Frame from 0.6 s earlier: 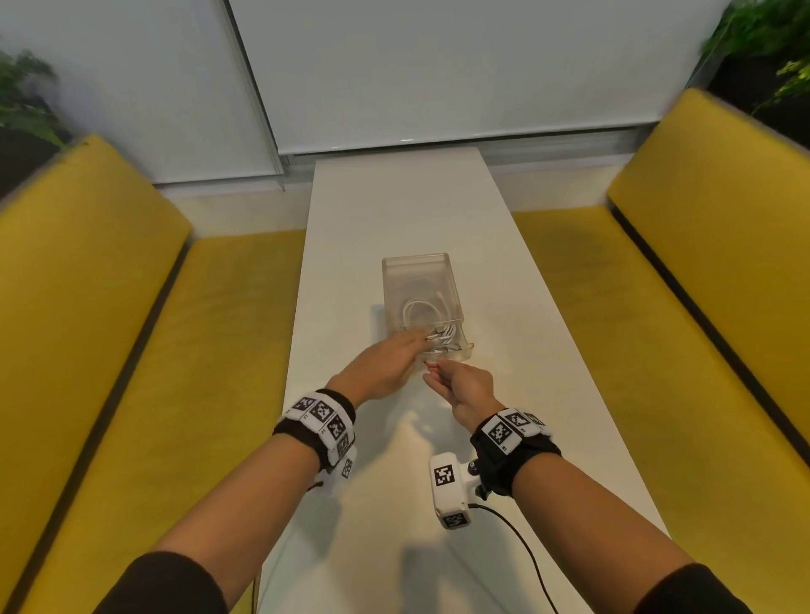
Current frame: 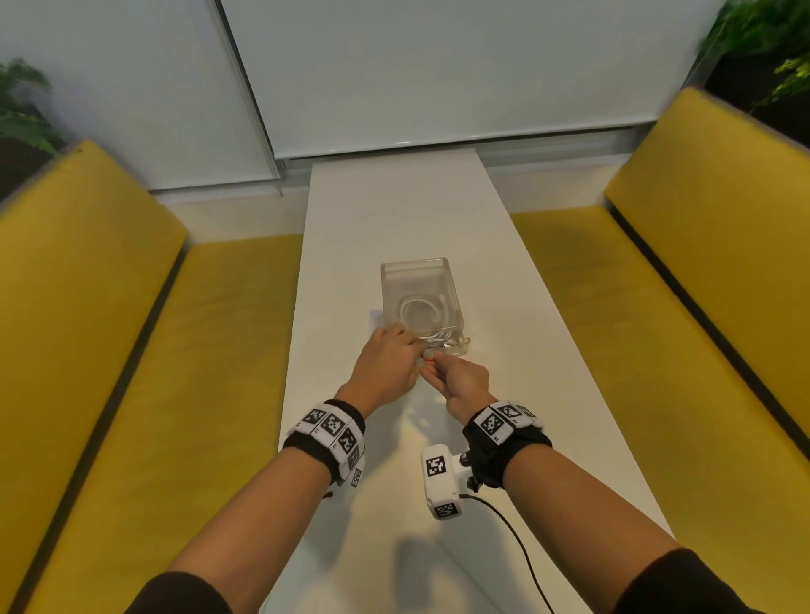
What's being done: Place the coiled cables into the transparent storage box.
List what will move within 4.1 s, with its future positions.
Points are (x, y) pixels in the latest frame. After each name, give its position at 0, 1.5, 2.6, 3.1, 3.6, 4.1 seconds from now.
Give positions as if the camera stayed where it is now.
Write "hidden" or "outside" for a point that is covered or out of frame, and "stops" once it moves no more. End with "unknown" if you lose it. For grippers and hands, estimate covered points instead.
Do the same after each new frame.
coiled white cables: (432, 330) (423, 318) (424, 317) (423, 316) stops

